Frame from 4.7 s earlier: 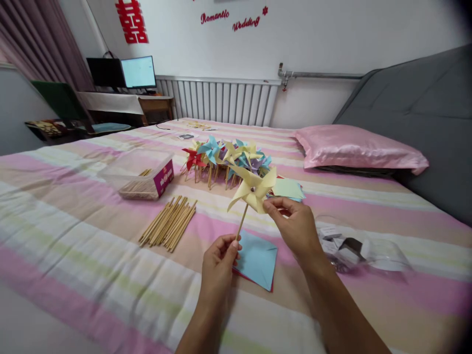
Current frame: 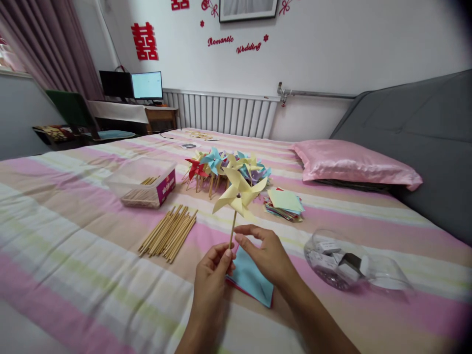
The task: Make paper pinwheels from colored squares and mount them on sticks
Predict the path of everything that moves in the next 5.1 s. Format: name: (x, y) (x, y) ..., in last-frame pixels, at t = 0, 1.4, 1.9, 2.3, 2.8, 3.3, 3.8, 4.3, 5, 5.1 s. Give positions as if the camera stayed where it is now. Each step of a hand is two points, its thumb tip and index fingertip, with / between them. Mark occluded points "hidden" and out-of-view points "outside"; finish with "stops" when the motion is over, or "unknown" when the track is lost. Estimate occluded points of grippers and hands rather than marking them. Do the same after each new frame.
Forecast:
yellow paper pinwheel on a wooden stick: (238, 199) (251, 198) (258, 201) (255, 200) (260, 202) (278, 211) (286, 216) (286, 217) (274, 208) (271, 207)
left hand: (234, 249)/(233, 245) (241, 262)/(249, 267) (245, 261)/(251, 264) (245, 261)/(251, 263) (244, 261)/(251, 263) (245, 265)/(254, 264) (246, 267)/(256, 265) (245, 268)/(255, 265) (245, 265)/(254, 263) (244, 264)/(253, 263)
right hand: (236, 235)/(232, 232) (239, 249)/(246, 214) (265, 222)/(285, 190) (252, 231)/(259, 214) (279, 216)/(289, 191) (286, 212)/(286, 201) (286, 214)/(284, 208) (288, 216)/(285, 211) (297, 207)/(294, 201) (299, 207)/(295, 203)

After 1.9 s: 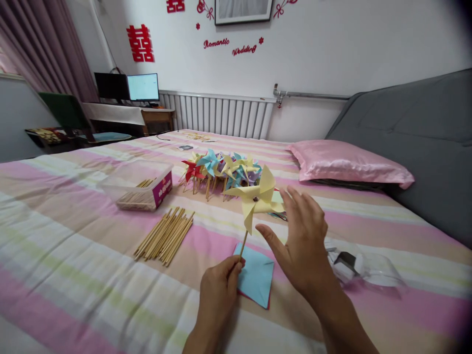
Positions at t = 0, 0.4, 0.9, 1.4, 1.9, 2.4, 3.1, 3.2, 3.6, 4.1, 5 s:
yellow paper pinwheel on a wooden stick: (254, 203) (251, 202) (256, 203) (274, 212) (281, 217) (281, 218) (270, 209) (267, 208) (266, 207) stops
right hand: (260, 224)/(280, 192) (248, 233)/(254, 216) (274, 218)/(283, 192) (280, 214)/(281, 202) (280, 215)/(279, 209) (283, 217)/(280, 212) (291, 208)/(289, 202) (293, 208)/(290, 204) (287, 212)/(284, 218) (283, 216)/(282, 220) (262, 223)/(265, 225)

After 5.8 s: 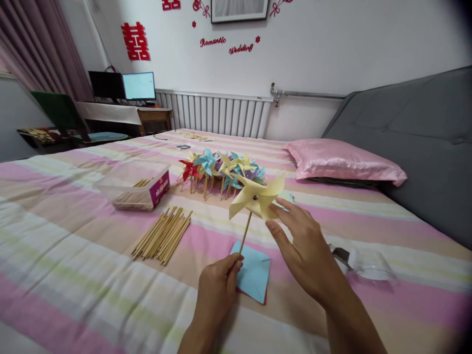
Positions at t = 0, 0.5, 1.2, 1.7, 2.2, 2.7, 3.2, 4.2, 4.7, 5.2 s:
yellow paper pinwheel on a wooden stick: (254, 202) (259, 204) (253, 201) (252, 200) (251, 200) (270, 209) (272, 210) (271, 212) stops
left hand: (237, 261)/(244, 257) (237, 262)/(244, 258) (236, 261)/(243, 258) (236, 262)/(243, 258) (236, 261)/(243, 256) (239, 264)/(249, 260) (240, 266)/(250, 262) (241, 269)/(252, 265) stops
right hand: (269, 221)/(266, 207) (286, 214)/(305, 184) (264, 225)/(267, 205) (271, 225)/(273, 205) (276, 221)/(275, 214) (276, 210)/(272, 206) (273, 208)/(269, 200) (273, 212)/(275, 201) stops

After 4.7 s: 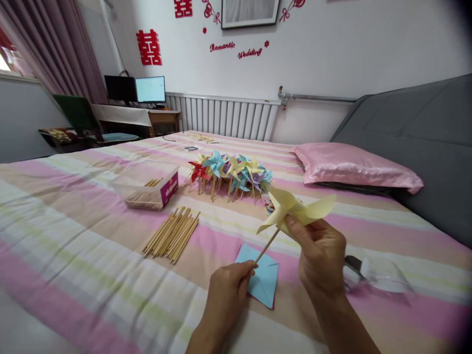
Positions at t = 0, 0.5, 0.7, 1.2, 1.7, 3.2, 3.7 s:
yellow paper pinwheel on a wooden stick: (285, 216) (286, 217) (284, 216) (256, 196) (253, 198) (228, 169) (227, 165)
left hand: (250, 272)/(261, 270) (250, 272)/(262, 271) (250, 271)/(262, 269) (245, 262)/(250, 258) (240, 262)/(247, 256) (189, 253)/(199, 250) (176, 247)/(184, 245)
right hand: (287, 217)/(288, 205) (288, 216)/(289, 206) (285, 215)/(287, 203) (277, 215)/(285, 202) (240, 243)/(233, 241) (220, 190)/(225, 188) (228, 198)/(233, 197)

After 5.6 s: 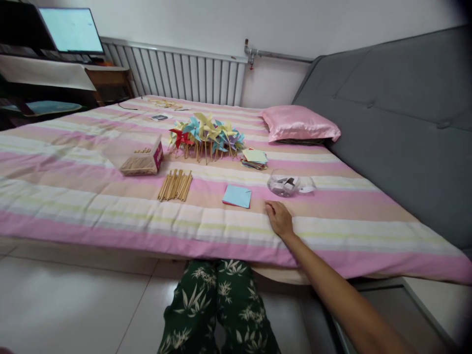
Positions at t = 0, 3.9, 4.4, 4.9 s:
light blue paper square with diagonal slits: (237, 196) (237, 196) (236, 195) (235, 181)
right hand: (270, 206)/(266, 203) (245, 190)/(246, 184) (241, 191)/(240, 188) (240, 175)/(235, 172)

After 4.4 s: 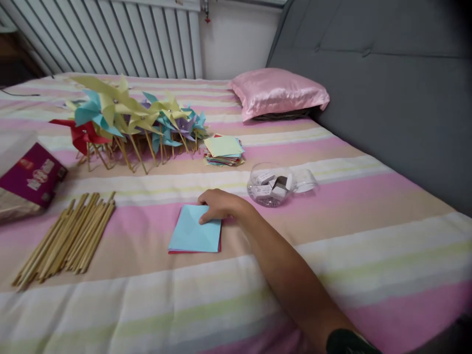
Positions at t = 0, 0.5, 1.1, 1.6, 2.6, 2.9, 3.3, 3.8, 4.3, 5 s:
light blue paper square with diagonal slits: (196, 228) (189, 204) (188, 210) (189, 211) (190, 210) (188, 196) (175, 199) (165, 215) (175, 215) (175, 215)
right hand: (201, 223)/(201, 214) (198, 192)/(190, 187) (189, 206)/(194, 192) (212, 192)/(207, 189) (199, 198)/(200, 193) (199, 175)/(202, 175) (191, 176)/(196, 177) (182, 201)/(180, 186) (177, 228)/(172, 220) (179, 227)/(169, 226)

